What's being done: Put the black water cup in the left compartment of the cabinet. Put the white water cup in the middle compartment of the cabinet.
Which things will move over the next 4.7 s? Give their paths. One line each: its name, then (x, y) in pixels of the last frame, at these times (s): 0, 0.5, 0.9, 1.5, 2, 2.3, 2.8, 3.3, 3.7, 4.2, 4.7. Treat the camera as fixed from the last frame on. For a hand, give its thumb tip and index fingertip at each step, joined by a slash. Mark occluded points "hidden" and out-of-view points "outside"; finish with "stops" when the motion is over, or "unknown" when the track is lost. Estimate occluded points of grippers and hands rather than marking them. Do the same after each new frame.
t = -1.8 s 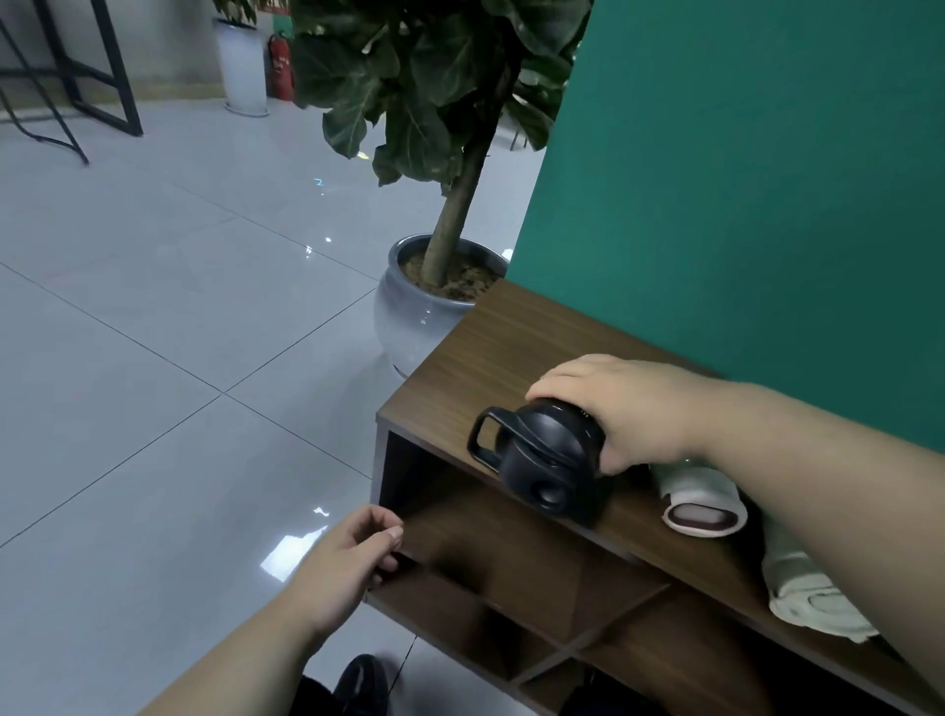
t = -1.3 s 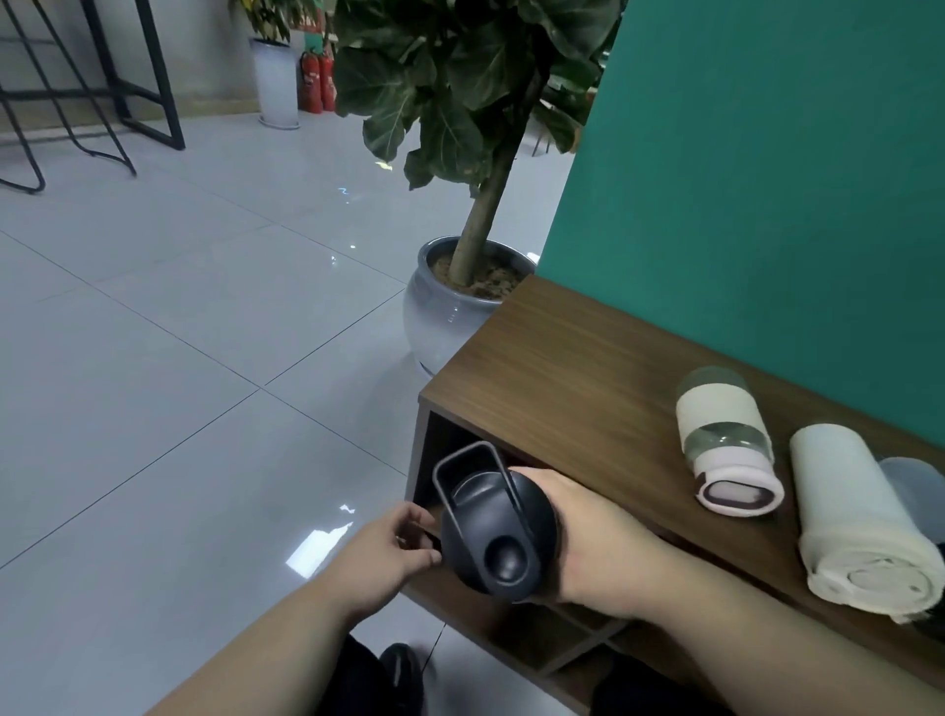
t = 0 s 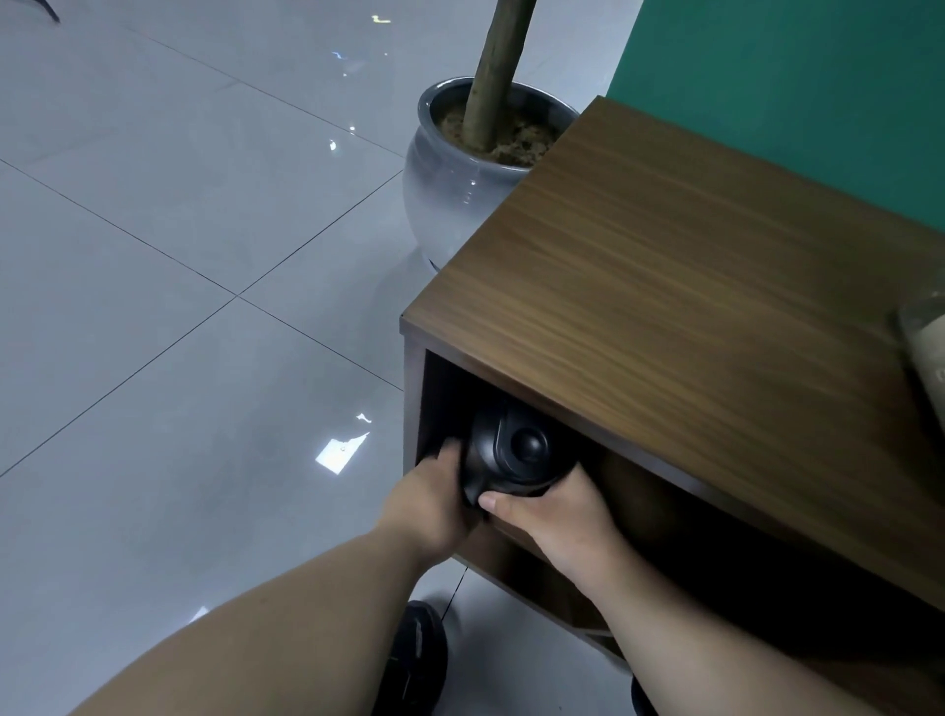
glass bottle with pink lid and white sleeve: (927, 343) (927, 343) (927, 343) (927, 343) outside outside (687, 647) (631, 550) (632, 534) (635, 534) (643, 535)
left hand: (486, 502)/(463, 466) (475, 490)/(466, 467) (473, 523)/(461, 470) (567, 578)/(549, 567) (656, 643)/(649, 653) (636, 620)/(637, 636) outside/(620, 575) (640, 647)/(620, 539) (643, 575)/(626, 514) (615, 584)/(597, 499) (599, 575)/(583, 493)
right hand: (483, 506)/(493, 461) (467, 497)/(510, 456) (493, 548)/(548, 483) (751, 636)/(778, 581) outside outside outside/(891, 669) (635, 606)/(685, 508) (634, 565)/(657, 512) (635, 562)/(664, 513) (627, 553)/(685, 508)

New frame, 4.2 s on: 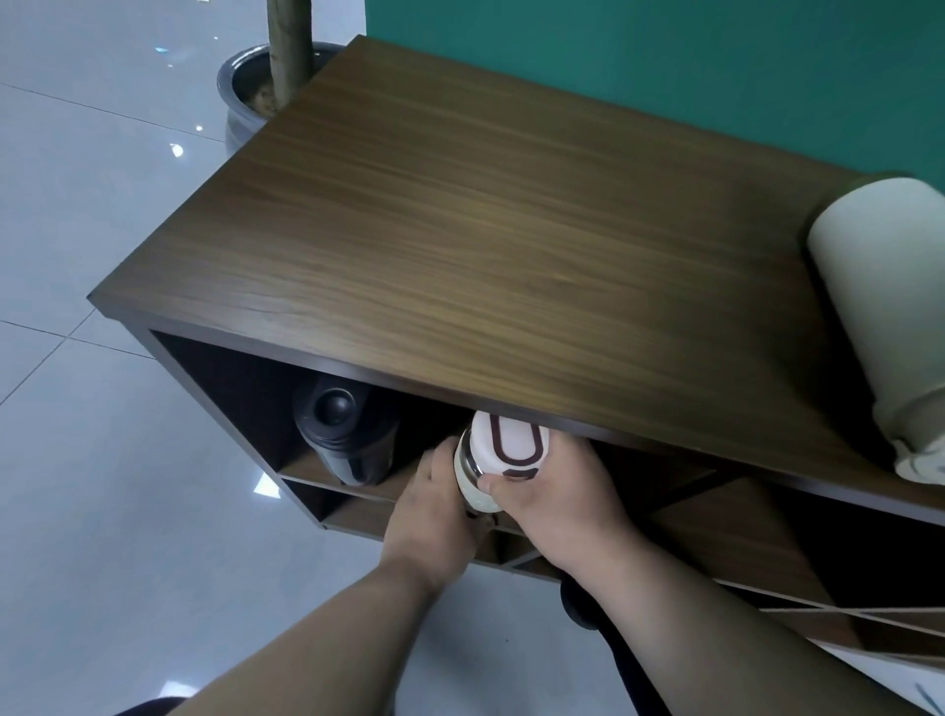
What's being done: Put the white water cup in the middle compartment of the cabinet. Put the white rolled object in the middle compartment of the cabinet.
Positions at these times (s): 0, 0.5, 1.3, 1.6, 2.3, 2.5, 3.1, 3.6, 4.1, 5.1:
glass bottle with pink lid and white sleeve: (499, 459) (503, 458) (516, 470) stops
tall cream tumbler: (893, 317) (893, 317) (893, 317) (893, 317) (917, 320) outside (830, 615) (700, 518) (683, 512) (692, 514)
left hand: (491, 510)/(463, 439) (478, 507)/(453, 437) (494, 591)/(469, 543) (543, 644)/(544, 636) (725, 598)/(747, 592) (798, 637)/(768, 600) outside/(695, 572) (683, 604)/(641, 507) (685, 549)/(635, 519) (641, 556)/(618, 506)
right hand: (480, 483)/(498, 430) (470, 477)/(514, 420) (575, 607)/(571, 490) outside (907, 409)/outside outside outside (764, 574)/(787, 477) (725, 543)/(747, 472) (711, 539)/(771, 476)

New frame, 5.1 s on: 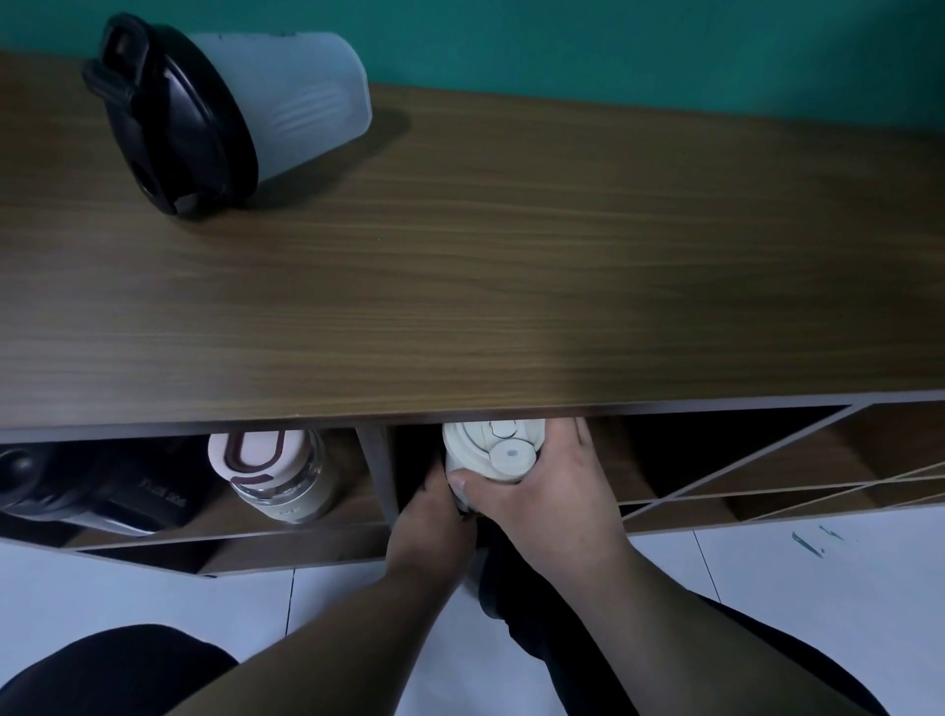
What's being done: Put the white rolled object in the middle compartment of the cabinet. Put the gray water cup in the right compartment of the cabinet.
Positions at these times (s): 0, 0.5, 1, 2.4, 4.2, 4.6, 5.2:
translucent gray shaker with black lid: (229, 112) (229, 112) (229, 112) (15, 92) (622, 452) (628, 452) (630, 448)
left hand: (470, 509)/(449, 468) (487, 579)/(441, 503) (311, 544)/(338, 493) (102, 374)/(28, 302) (604, 481)/(566, 428) (610, 487)/(591, 426) (620, 477)/(594, 418)
right hand: (452, 482)/(516, 406) (527, 545)/(584, 404) (331, 411)/(274, 313) outside (617, 482)/(654, 425) (611, 478)/(653, 432) (610, 473)/(664, 395)

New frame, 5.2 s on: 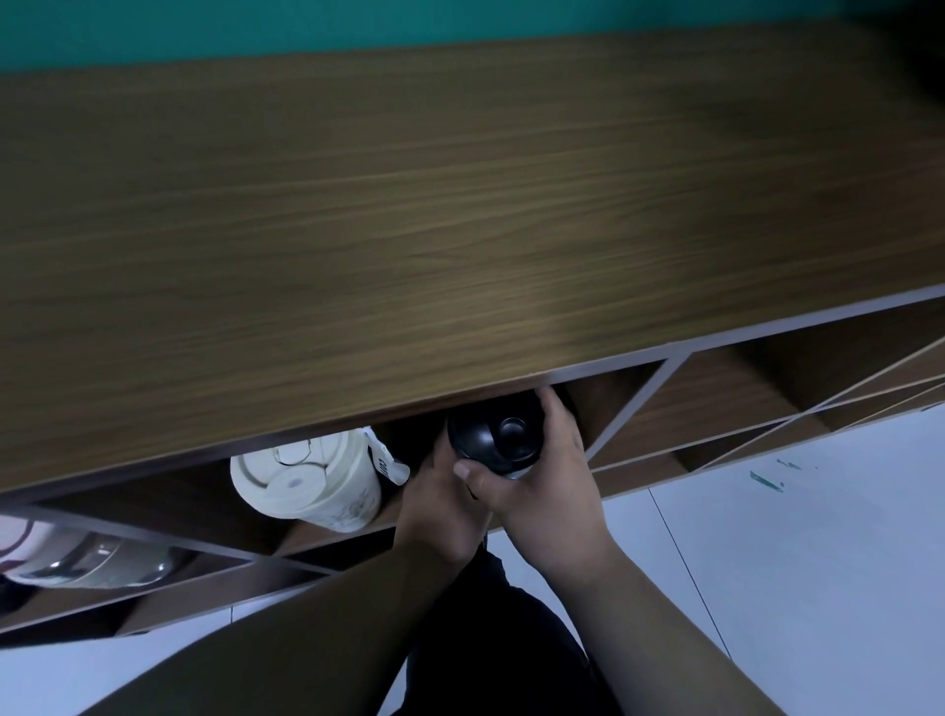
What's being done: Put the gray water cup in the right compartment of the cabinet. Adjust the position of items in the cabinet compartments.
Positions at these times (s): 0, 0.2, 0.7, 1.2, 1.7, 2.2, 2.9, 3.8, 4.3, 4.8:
glass bottle with pink lid and white sleeve: (77, 554) (77, 554) (77, 554) (77, 554) (77, 554) (77, 554) (77, 554) (77, 520) (56, 525) (67, 507)
left hand: (506, 466)/(476, 404) (505, 467)/(471, 409) (503, 470)/(471, 411) (396, 615)/(384, 567) (344, 534)/(294, 461) (334, 522)/(322, 452) (275, 641)/(285, 617) (104, 560)/(83, 533) (90, 564)/(76, 529) outside
right hand: (456, 474)/(520, 371) (455, 472)/(523, 373) (457, 477)/(524, 370) (400, 538)/(443, 400) (220, 532)/(318, 398) (242, 515)/(331, 423) (119, 668)/(177, 553) outside/(56, 485) outside/(42, 490) outside

